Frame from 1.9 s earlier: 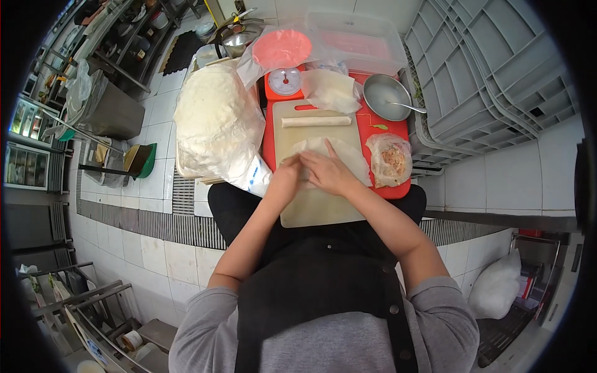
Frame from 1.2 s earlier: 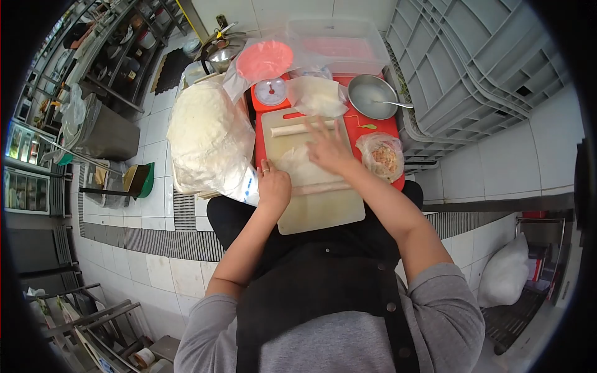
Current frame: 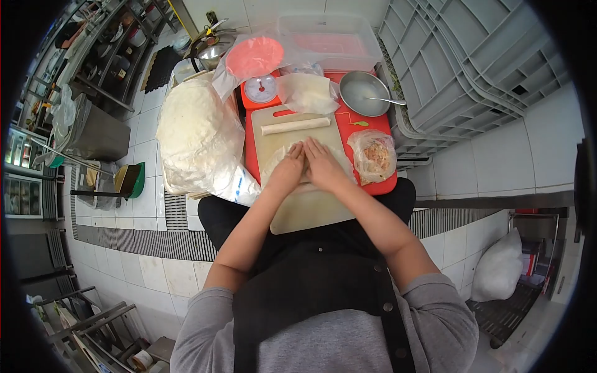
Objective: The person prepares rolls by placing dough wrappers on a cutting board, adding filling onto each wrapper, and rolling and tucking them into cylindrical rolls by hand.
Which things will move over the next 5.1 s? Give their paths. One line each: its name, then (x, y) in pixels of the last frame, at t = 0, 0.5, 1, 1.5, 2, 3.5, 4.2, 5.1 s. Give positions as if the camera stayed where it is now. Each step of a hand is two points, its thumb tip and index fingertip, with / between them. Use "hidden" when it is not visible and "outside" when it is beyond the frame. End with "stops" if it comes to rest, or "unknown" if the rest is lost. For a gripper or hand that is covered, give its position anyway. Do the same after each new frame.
filled dough wrapper roll: (308, 168) (294, 164) (299, 176) (299, 176) (298, 177) (300, 179) (302, 180) (295, 180)
left hand: (298, 166)/(302, 147) (333, 171)/(333, 166) (79, 236)/(85, 232) (112, 305)/(121, 305) (164, 134)/(172, 134) (308, 198)/(305, 183) (305, 194)/(306, 183) (302, 187)/(306, 175)
right hand: (305, 168)/(308, 143) (328, 177)/(330, 164) (308, 148)/(309, 137) (327, 145)/(327, 134) (320, 163)/(324, 150) (329, 195)/(326, 181) (327, 182)/(323, 170) (317, 185)/(313, 176)

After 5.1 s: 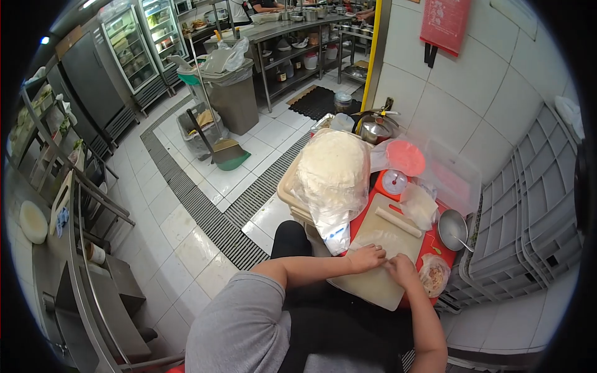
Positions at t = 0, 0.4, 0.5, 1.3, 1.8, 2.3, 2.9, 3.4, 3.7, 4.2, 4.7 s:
filled dough wrapper roll: (382, 256) (388, 254) (389, 254) (390, 250) (392, 246) (393, 241) (392, 244) (389, 256) (388, 251) (395, 250) (394, 251)
left hand: (378, 265)/(386, 259) (379, 263)/(388, 257) (378, 262)/(388, 256) (380, 256)/(388, 251) (383, 248)/(390, 243) (381, 244)/(390, 239) (379, 245)/(388, 242) (375, 258)/(382, 250) (377, 254)/(384, 247) (379, 250)/(389, 244) (399, 266)/(401, 257)
right hand: (389, 270)/(390, 263) (389, 268)/(391, 262) (390, 267)/(391, 261) (394, 260)/(394, 252) (394, 254)/(394, 248) (395, 250)/(395, 243) (396, 250)/(395, 245) (392, 259)/(391, 253) (390, 256)/(389, 251) (395, 254)/(392, 248) (404, 268)/(416, 245)

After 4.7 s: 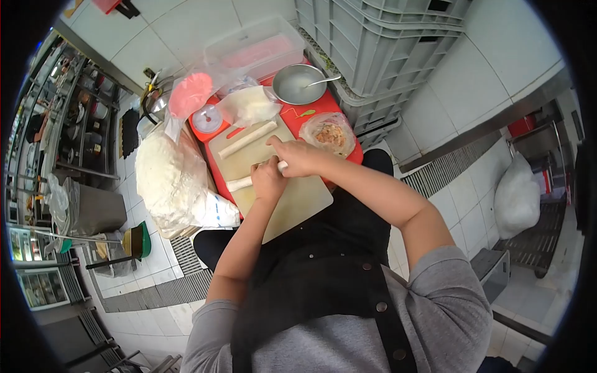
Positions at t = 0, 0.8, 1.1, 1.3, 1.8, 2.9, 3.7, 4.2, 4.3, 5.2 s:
filled dough wrapper roll: (257, 176) (225, 152) (267, 137) (273, 151) (255, 156) (252, 162) (261, 165) (270, 170) (272, 171) (262, 174)
left hand: (286, 170)/(279, 162) (243, 136)/(245, 148) (284, 130)/(281, 140) (287, 149)/(283, 150) (273, 158)/(266, 151) (266, 142)/(259, 160) (282, 148)/(273, 164) (293, 162)/(283, 173) (299, 166)/(288, 174) (287, 167)/(287, 167)
right hand: (286, 172)/(272, 143) (305, 74)/(296, 74) (290, 105)/(274, 106) (285, 144)/(280, 139) (266, 171)/(272, 166) (261, 182)/(250, 165) (273, 169)/(267, 163) (280, 155)/(268, 150) (279, 159)/(269, 153) (272, 163)/(273, 165)

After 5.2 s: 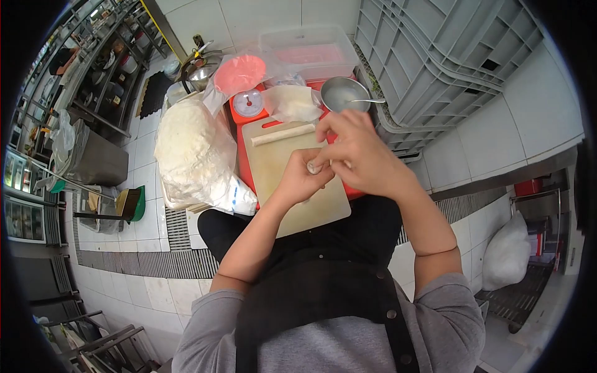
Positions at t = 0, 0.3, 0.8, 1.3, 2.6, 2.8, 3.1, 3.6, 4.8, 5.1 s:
filled dough wrapper roll: (312, 170) (312, 170) (314, 164) (316, 157) (286, 147) (286, 154) (285, 157) (299, 154) stops
left hand: (335, 170)/(334, 170) (335, 166)/(331, 167) (334, 157)/(322, 166) (340, 169)/(300, 111) (307, 137)/(300, 154) (306, 147)/(297, 162) (305, 149)/(302, 156) (320, 152)/(311, 162) (317, 147)/(306, 165) (314, 147)/(303, 164)
right hand: (331, 163)/(331, 164) (320, 171)/(315, 168) (329, 165)/(319, 163) (323, 165)/(316, 147) (308, 154)/(307, 147) (343, 98)/(342, 89) (350, 102)/(350, 102) (319, 148)/(304, 148) (315, 175)/(304, 161) (303, 173)/(304, 159)

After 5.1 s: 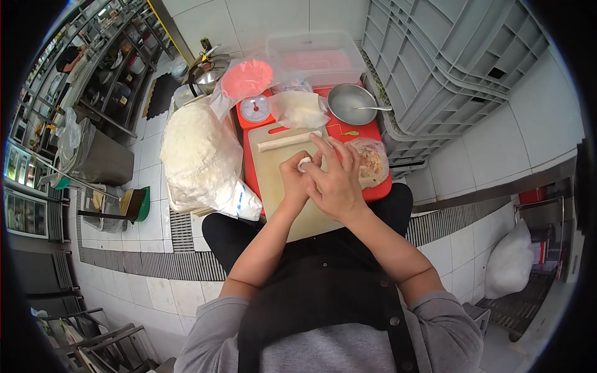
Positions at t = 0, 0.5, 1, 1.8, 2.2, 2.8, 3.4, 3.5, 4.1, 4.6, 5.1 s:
filled dough wrapper roll: (304, 165) (307, 163) (308, 162) (304, 161) (307, 166) (307, 168) (278, 183) (275, 188) (291, 149) stops
left hand: (320, 155)/(309, 172) (323, 155)/(312, 168) (321, 160)/(315, 166) (317, 163)/(310, 167) (320, 160)/(313, 167) (320, 166)/(312, 173) (277, 169)/(260, 155) (254, 171)/(242, 167) (267, 169)/(251, 157) (273, 159)/(254, 148) (273, 157)/(253, 145)
right hand: (309, 181)/(310, 167) (324, 173)/(320, 164) (322, 158)/(321, 152) (314, 170)/(310, 164) (314, 170)/(311, 163) (313, 177)/(310, 172) (296, 211)/(293, 185) (298, 206)/(295, 188) (316, 161)/(326, 147) (315, 147)/(326, 130) (314, 148)/(323, 127)

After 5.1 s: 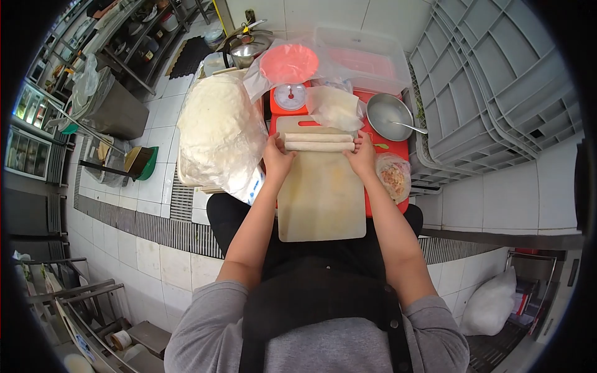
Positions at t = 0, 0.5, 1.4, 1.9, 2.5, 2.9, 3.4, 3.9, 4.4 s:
thin round dough wrapper: hidden hidden hidden hidden hidden hidden (209, 115) (161, 70) (272, 133)
left hand: (298, 152)/(280, 133) (302, 153)/(280, 129) (295, 157)/(281, 130) (290, 151)/(277, 131) (304, 155)/(282, 133) (314, 153)/(292, 126) (238, 123)/(233, 116) (144, 41)/(151, 41) (263, 60)/(263, 65)
right hand: (342, 152)/(356, 132) (345, 148)/(354, 132) (352, 136)/(358, 127) (346, 148)/(357, 136) (344, 148)/(358, 129) (340, 158)/(355, 134) (328, 186)/(335, 163) (322, 175)/(326, 152) (309, 157)/(315, 110)

